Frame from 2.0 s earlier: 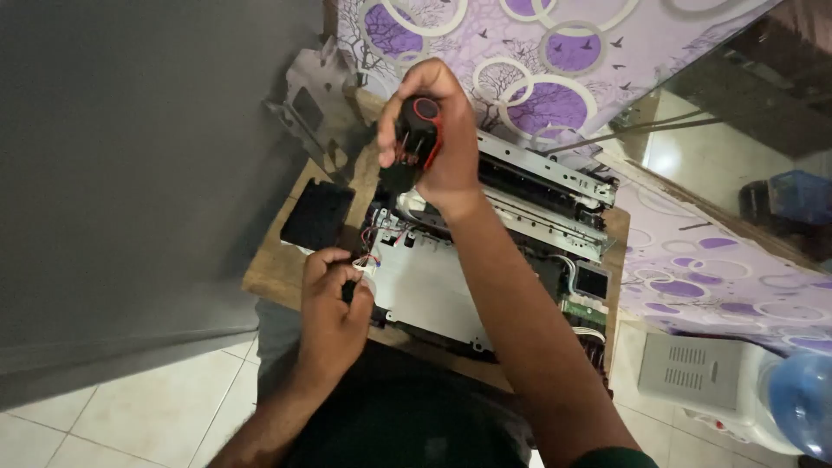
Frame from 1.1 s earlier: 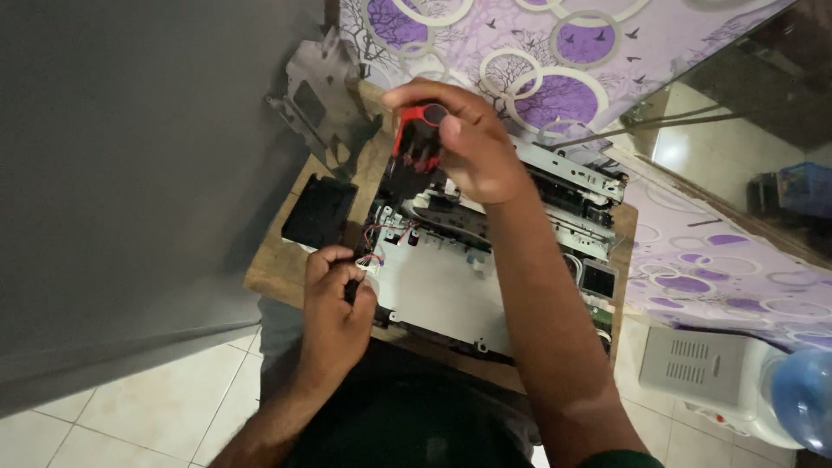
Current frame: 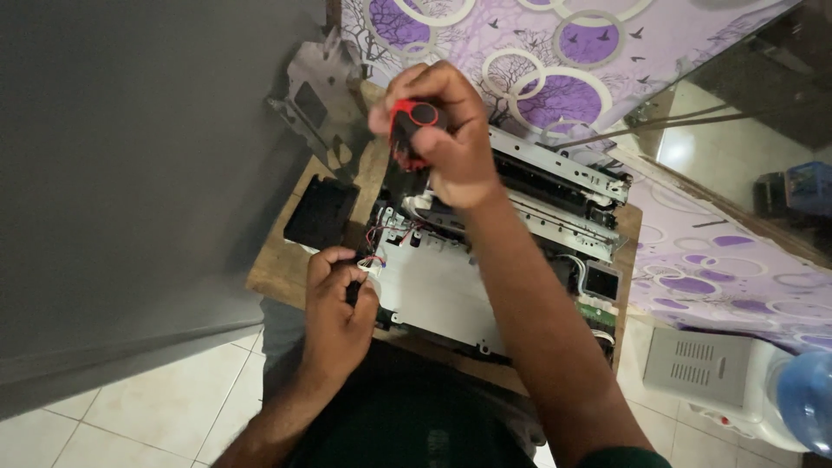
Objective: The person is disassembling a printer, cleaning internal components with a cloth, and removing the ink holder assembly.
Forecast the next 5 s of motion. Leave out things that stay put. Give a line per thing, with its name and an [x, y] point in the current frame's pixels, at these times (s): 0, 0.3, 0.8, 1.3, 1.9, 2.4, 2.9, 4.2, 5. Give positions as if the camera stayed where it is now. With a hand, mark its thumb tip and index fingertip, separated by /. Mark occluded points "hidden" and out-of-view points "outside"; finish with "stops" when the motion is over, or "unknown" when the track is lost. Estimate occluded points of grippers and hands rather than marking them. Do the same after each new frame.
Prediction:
red and black screwdriver: [413, 140] [423, 144] [417, 139] [412, 147] [414, 143] [491, 167] [622, 411] [539, 426] [575, 417]
left hand: [365, 285]/[367, 286] [366, 285]/[367, 286] [367, 285]/[369, 283] [367, 284]/[369, 282] [369, 283]/[368, 286] [378, 284]/[362, 277] [370, 276]/[352, 236] [384, 213]/[390, 200] [398, 216]/[400, 193]
right hand: [414, 133]/[405, 102] [442, 84]/[408, 104] [446, 120]/[393, 79] [426, 137]/[397, 111] [432, 106]/[394, 107] [564, 82]/[514, 85] [655, 358]/[554, 333] [499, 437]/[505, 354] [494, 427]/[509, 356]

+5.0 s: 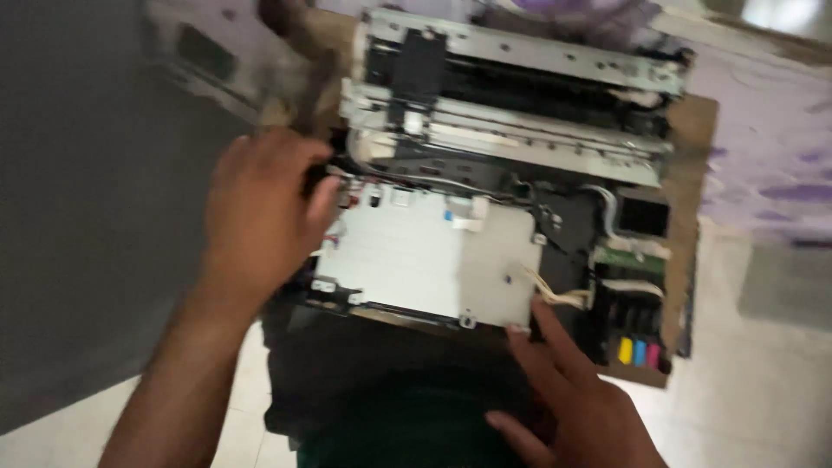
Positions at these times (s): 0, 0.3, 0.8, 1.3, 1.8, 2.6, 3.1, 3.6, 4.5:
red and black screwdriver: [599, 411] [618, 411] [566, 411] [581, 406] [610, 396] [610, 405] [611, 410] [631, 370] [597, 403]
white wire bundle with connectors: [556, 291] [556, 291] [556, 291] [556, 291] [556, 291] [521, 309] [537, 337] [562, 331] [558, 370]
left hand: [332, 185]/[326, 154] [439, 350]/[451, 317] [451, 332]/[453, 319] [459, 333]/[465, 316] [507, 341]/[504, 328] [478, 343]/[468, 329] [488, 338]/[473, 332] [493, 339]/[475, 336] [485, 359]/[481, 321]
right hand: [493, 424]/[510, 336] [564, 418]/[583, 324] [521, 424]/[527, 320] [538, 417]/[548, 319] [566, 376]/[589, 270] [551, 343]/[548, 330] [548, 356]/[565, 352] [574, 346]/[571, 345] [556, 410]/[514, 364]

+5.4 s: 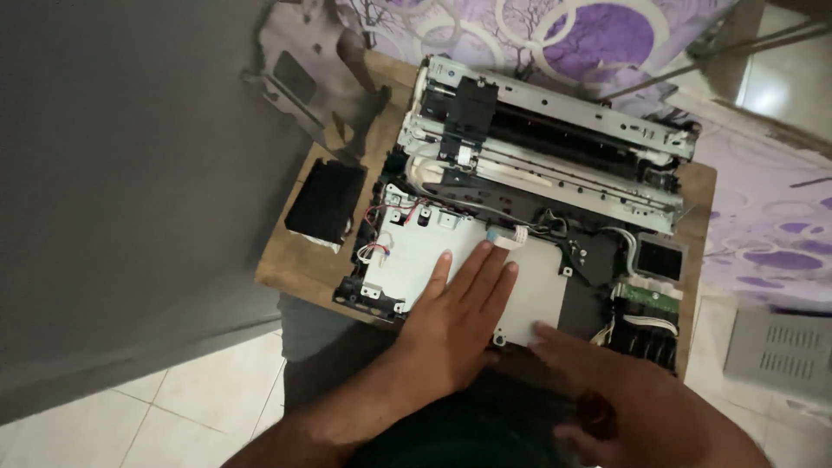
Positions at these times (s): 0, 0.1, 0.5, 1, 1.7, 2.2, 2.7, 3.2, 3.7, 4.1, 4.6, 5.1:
red and black screwdriver: [598, 416] [624, 433] outside [679, 355] hidden hidden hidden hidden hidden [685, 278] stops
crumpled white cloth: [333, 244] [333, 244] [333, 244] [333, 244] [333, 244] [300, 194] [260, 235] [492, 417] [560, 368] [587, 379] [609, 376] [651, 313]
black plastic cover: [325, 200] [325, 200] [325, 200] [325, 200] [342, 203] [345, 206] [336, 203] stops
left hand: [498, 356]/[513, 267] [498, 358]/[514, 270] outside/[565, 407] [222, 250]/[211, 231] [320, 230]/[306, 202] [302, 236]/[311, 206] [254, 257]/[258, 237] [465, 405]/[473, 371] [424, 258]/[417, 240] [426, 237]/[437, 247] [435, 239]/[445, 242] [451, 242]/[454, 248]
right hand: [556, 436]/[532, 337] [572, 446]/[548, 345] outside [706, 289]/[689, 290] [712, 282]/[712, 271] [705, 294]/[701, 273] [748, 306]/[739, 284] [533, 416]/[541, 331] [567, 357]/[570, 348] [590, 369]/[591, 358] [614, 365]/[617, 356] [659, 306]/[662, 299]

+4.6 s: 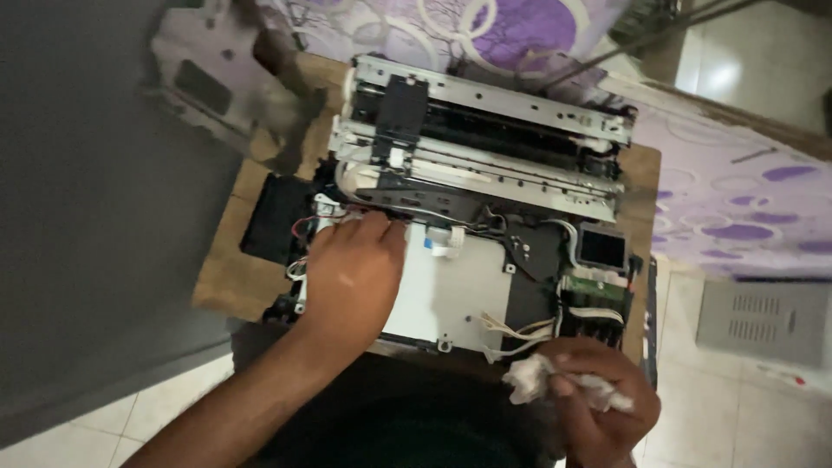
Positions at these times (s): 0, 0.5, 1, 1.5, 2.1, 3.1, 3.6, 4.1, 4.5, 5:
crumpled white cloth: [553, 382] [591, 313] [478, 292] [415, 281] [435, 267] [416, 272] [302, 296] [302, 304] [303, 305] [300, 297]
left hand: [378, 251]/[387, 253] [395, 252]/[397, 258] [396, 275]/[397, 271] [378, 279]/[375, 279] [386, 318]/[395, 326] [219, 304]/[221, 301] [210, 308]/[240, 304] [293, 301]/[284, 302] [280, 296]/[282, 305] [278, 291]/[277, 306]
right hand: [558, 370]/[562, 359] [600, 305]/[602, 298] [475, 327]/[475, 286] [402, 331]/[412, 264] [449, 311]/[433, 275] [376, 357]/[374, 285] [315, 396]/[305, 300] [338, 319]/[311, 311] [338, 329]/[310, 314] [334, 325]/[309, 310]

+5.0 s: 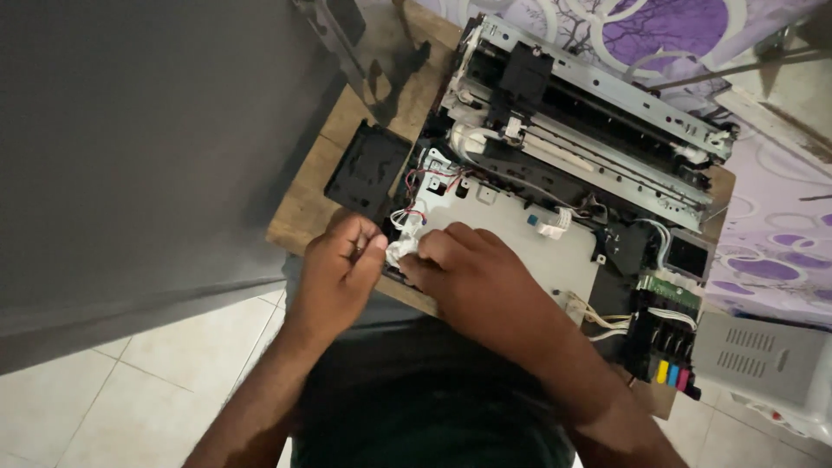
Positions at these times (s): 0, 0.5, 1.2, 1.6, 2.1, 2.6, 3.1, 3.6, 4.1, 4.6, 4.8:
crumpled white cloth: [404, 248] [500, 242] [427, 264] [490, 228] [487, 231] [461, 204] [431, 198] [426, 199] [425, 191] [432, 199] [430, 212]
left hand: [379, 238]/[372, 253] [376, 240]/[373, 256] [376, 240]/[368, 254] [376, 240]/[371, 254] [431, 198]/[392, 181] [417, 197]/[417, 193] [413, 190]/[411, 191] stops
right hand: [430, 282]/[410, 263] [522, 270]/[497, 250] [446, 295]/[434, 274] [509, 260]/[486, 225] [509, 275]/[492, 230] [461, 238]/[457, 211] [439, 243]/[430, 206] [433, 232]/[428, 212] [433, 233]/[425, 210] [441, 239]/[434, 218] [438, 246]/[429, 225]

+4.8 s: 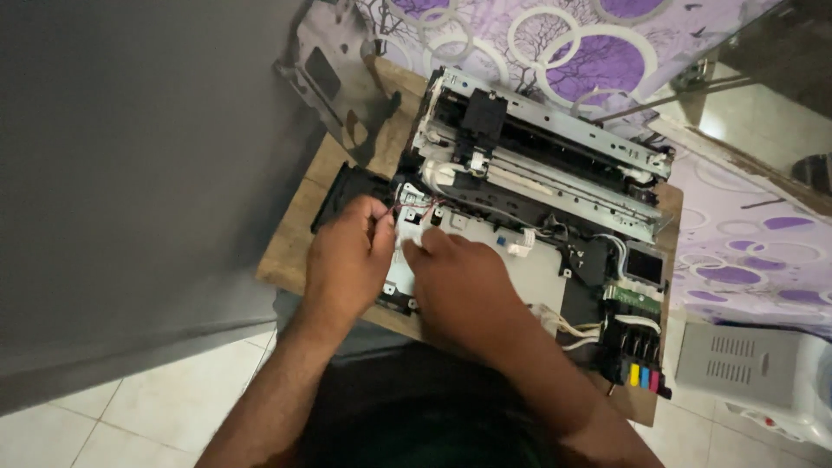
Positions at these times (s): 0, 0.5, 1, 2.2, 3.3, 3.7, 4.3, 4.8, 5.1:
crumpled white cloth: [411, 239] [408, 232] [422, 265] [488, 235] [511, 263] [511, 276] [504, 275] [585, 296] [597, 269]
left hand: [390, 218]/[387, 222] [388, 215]/[385, 223] [387, 218]/[383, 222] [390, 220]/[387, 221] [383, 223]/[379, 217] [385, 222]/[382, 218] [383, 218]/[381, 220] [389, 219]/[377, 205] [573, 357]/[548, 289]
right hand: [420, 269]/[411, 251] [425, 261]/[418, 248] [444, 294]/[433, 262] [486, 265]/[484, 231] [504, 321]/[500, 275] [464, 348]/[514, 277] [476, 355]/[503, 288] [631, 321]/[586, 314] [632, 291]/[612, 278]

